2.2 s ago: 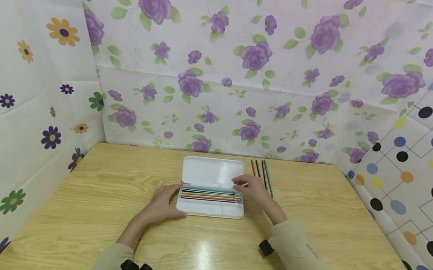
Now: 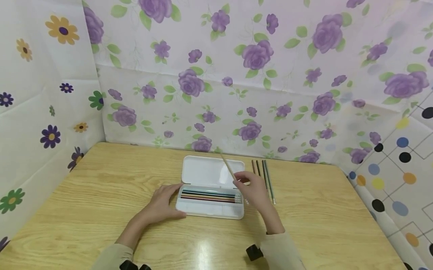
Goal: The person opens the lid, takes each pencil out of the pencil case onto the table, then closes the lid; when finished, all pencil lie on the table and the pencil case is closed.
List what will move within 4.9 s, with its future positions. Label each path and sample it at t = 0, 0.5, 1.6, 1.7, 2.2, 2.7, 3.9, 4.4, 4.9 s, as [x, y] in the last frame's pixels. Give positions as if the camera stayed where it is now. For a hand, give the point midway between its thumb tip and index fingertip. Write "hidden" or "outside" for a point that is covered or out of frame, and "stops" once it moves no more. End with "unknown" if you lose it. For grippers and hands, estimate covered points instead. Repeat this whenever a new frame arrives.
yellow pencil: [233, 177] [271, 178] [277, 185] stops
right hand: [231, 177] [266, 168] [274, 183] [275, 182] [268, 172] [230, 187] [222, 196] stops

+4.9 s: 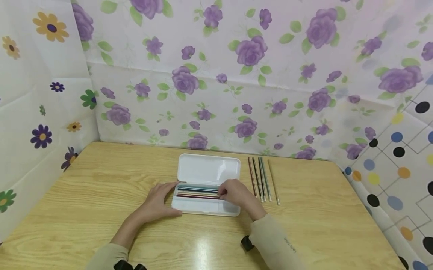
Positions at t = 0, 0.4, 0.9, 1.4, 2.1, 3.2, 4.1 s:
yellow pencil: [206, 196] [207, 193] [212, 182] [235, 162] [273, 169] [278, 181] [277, 180]
right hand: [218, 195] [217, 195] [220, 186] [236, 171] [266, 165] [276, 185] [274, 176]

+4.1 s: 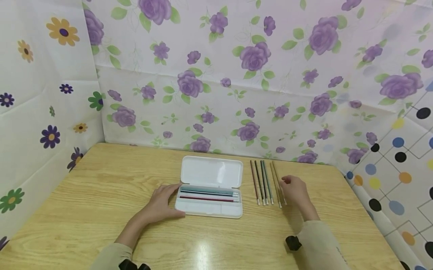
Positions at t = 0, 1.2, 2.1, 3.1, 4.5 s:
red pencil: [209, 200] [208, 199] [209, 196] [211, 186] [264, 165]
right hand: [276, 179] [221, 196] [220, 197] [220, 189] [262, 170]

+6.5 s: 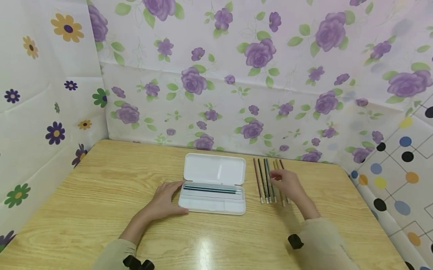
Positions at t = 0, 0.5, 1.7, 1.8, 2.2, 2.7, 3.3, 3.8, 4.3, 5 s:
dark green pencil: [212, 191] [212, 191] [211, 193] [211, 193] [212, 192] [213, 187] [231, 172] [256, 163] [285, 160] [294, 177]
right hand: [265, 175] [233, 184] [220, 193] [220, 193] [221, 191] [224, 187] [238, 179] [260, 171] [283, 169] [291, 183]

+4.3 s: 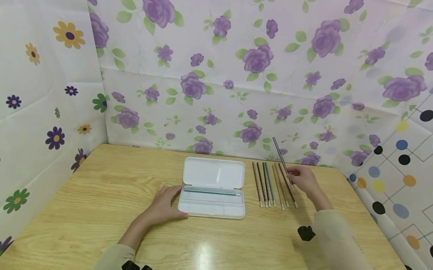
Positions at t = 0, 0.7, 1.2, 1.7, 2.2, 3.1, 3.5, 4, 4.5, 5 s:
dark green pencil: [283, 163] [292, 180] [291, 183] stops
right hand: [282, 172] [290, 186] [290, 188] [291, 188] [282, 176] [225, 192] [220, 197] stops

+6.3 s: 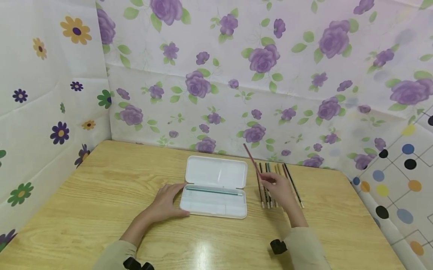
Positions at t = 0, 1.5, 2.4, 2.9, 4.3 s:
red pencil: [258, 170] [301, 185] stops
right hand: [257, 177] [299, 189] [298, 187] [277, 175] [221, 193]

